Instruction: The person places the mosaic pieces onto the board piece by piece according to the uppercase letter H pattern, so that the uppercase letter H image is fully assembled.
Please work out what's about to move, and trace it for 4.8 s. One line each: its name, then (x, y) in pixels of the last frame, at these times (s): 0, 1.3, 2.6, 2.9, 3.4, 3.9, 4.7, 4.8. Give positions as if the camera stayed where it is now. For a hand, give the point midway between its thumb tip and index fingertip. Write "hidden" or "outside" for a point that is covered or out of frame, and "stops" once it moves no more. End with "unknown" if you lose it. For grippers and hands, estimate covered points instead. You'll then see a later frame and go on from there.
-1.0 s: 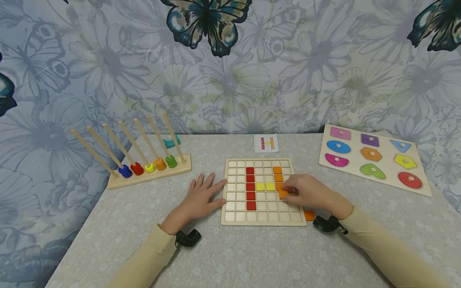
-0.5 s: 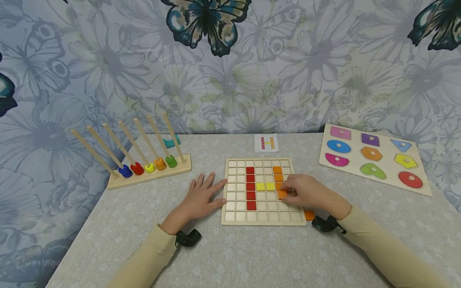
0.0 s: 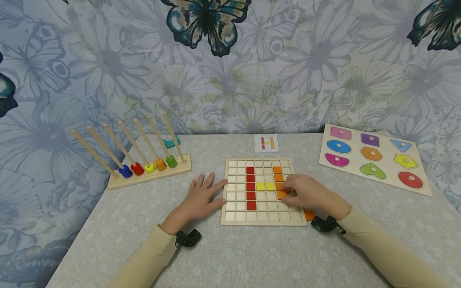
right hand: (275, 196) (276, 197) (304, 211) (303, 215) (303, 217) (302, 216) (304, 213) (305, 212)

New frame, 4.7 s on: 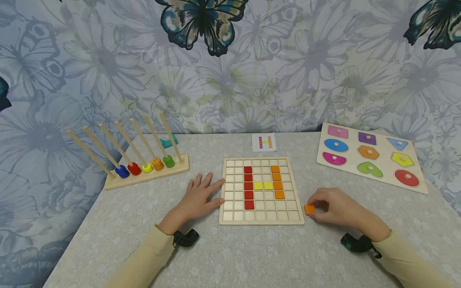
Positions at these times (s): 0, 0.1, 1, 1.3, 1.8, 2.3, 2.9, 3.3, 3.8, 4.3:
orange square mosaic tile: (310, 210) (310, 209) (304, 202) (296, 203) (289, 203) (286, 203) (282, 204) stops
right hand: (302, 212) (303, 211) (297, 205) (289, 205) (281, 206) (279, 205) (275, 206) stops

